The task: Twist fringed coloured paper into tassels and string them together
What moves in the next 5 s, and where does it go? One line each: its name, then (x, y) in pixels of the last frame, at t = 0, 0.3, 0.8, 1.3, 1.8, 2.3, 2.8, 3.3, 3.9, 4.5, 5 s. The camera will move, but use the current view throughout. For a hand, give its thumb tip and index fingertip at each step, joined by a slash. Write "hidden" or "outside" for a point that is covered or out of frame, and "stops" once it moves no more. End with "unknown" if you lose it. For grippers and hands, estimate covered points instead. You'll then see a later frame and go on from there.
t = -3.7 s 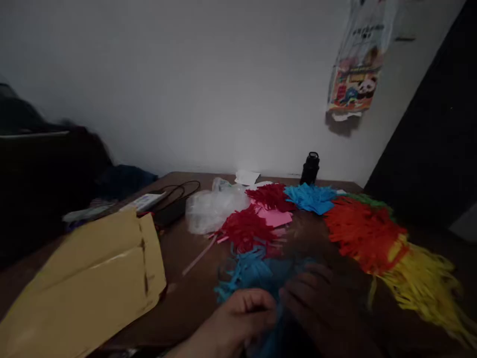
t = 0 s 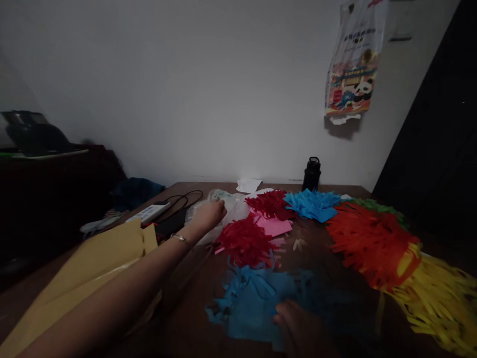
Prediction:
light blue fringed paper: (265, 303) (272, 308) (269, 309) (266, 316) (267, 325) (268, 345) (261, 332) (265, 330) stops
right hand: (284, 319)/(275, 321) (292, 329)/(279, 323) (282, 330)/(277, 342) (276, 336)/(278, 356) (275, 340)/(278, 351) outside (271, 334)/(270, 349) (282, 334)/(270, 336) (277, 347)/(269, 348) (274, 335)/(268, 336) (274, 331)/(274, 342)

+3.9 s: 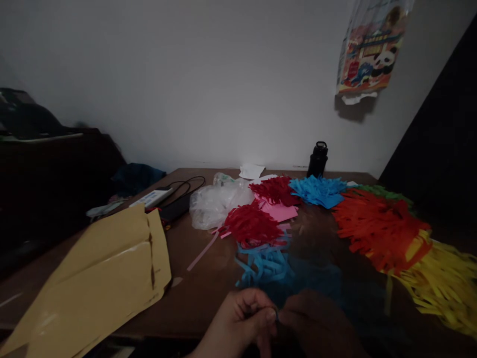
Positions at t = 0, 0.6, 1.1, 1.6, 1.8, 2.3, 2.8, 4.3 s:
left hand: (276, 310)/(271, 322) (280, 314)/(271, 326) (273, 316)/(275, 326) (272, 318)/(276, 337) (277, 315)/(275, 335) (277, 313)/(271, 326) (278, 321)/(273, 339) (277, 314)/(270, 320)
right hand: (292, 329)/(282, 328) (288, 317)/(281, 317) (288, 313)/(286, 322) (292, 319)/(290, 333) (295, 318)/(289, 328) (290, 323)/(285, 324) (291, 324)/(285, 335) (287, 318)/(283, 322)

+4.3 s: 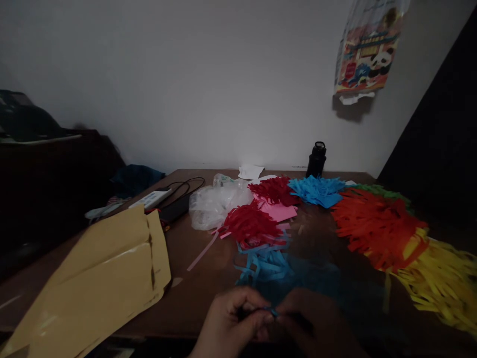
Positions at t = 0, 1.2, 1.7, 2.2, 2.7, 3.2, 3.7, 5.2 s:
light blue fringed paper: (273, 312) (233, 185) (236, 195) stops
light blue fringed paper: (282, 273) (289, 285) (300, 281) (281, 306) (289, 297) (289, 296) (283, 292) (281, 308)
left hand: (276, 312)/(270, 318) (217, 181)/(210, 176) (293, 305)/(296, 274) (240, 314)/(247, 278) (267, 303)/(271, 312) (264, 288)/(268, 280) (266, 289)/(276, 277) (268, 325)/(271, 326)
right hand: (286, 316)/(282, 320) (314, 289)/(307, 281) (316, 319)/(295, 304) (319, 344)/(298, 333) (317, 301)/(307, 304) (319, 283)/(311, 277) (300, 311)/(287, 308) (296, 313)/(293, 327)

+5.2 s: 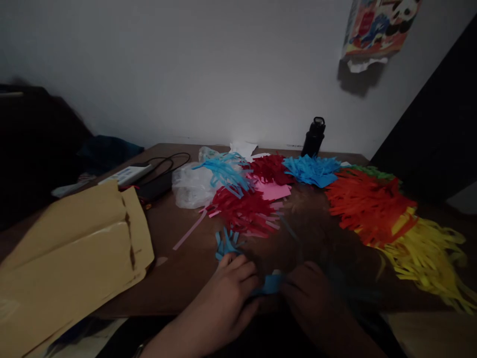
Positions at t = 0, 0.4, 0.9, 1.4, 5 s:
light blue fringed paper: (271, 284) (274, 299) (274, 296) (273, 296) hidden
left hand: (258, 300)/(260, 301) (257, 307)/(259, 320) (249, 295)/(256, 309) (250, 299)/(262, 306) (215, 189)/(213, 183)
right hand: (287, 289)/(283, 300) (290, 303)/(288, 314) (300, 287)/(295, 301) (295, 284)/(284, 285) unknown

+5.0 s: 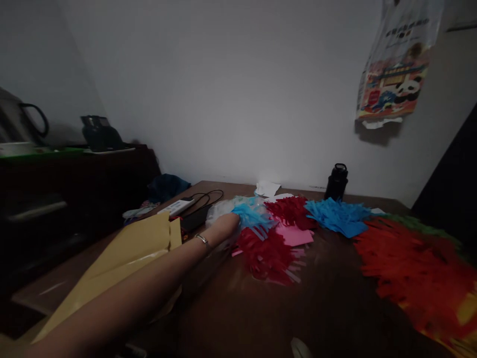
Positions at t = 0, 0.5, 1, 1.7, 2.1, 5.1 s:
light blue fringed paper: (250, 216) (248, 214) (254, 217) (254, 217) (254, 217) (285, 255)
light blue fringed paper: hidden hidden outside outside outside (295, 270)
left hand: (243, 227)/(242, 220) (241, 223)/(240, 221) outside outside outside (258, 253)/(259, 256)

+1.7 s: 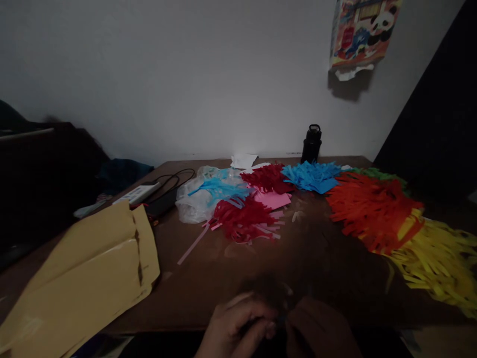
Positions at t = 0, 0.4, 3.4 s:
light blue fringed paper: (219, 188) (219, 188) (258, 220)
light blue fringed paper: (281, 322) (277, 331) (268, 230)
left hand: (270, 317)/(273, 335) (268, 324)/(271, 341) (229, 223)/(233, 226)
right hand: (297, 317)/(292, 339) (286, 325)/(282, 345) unknown

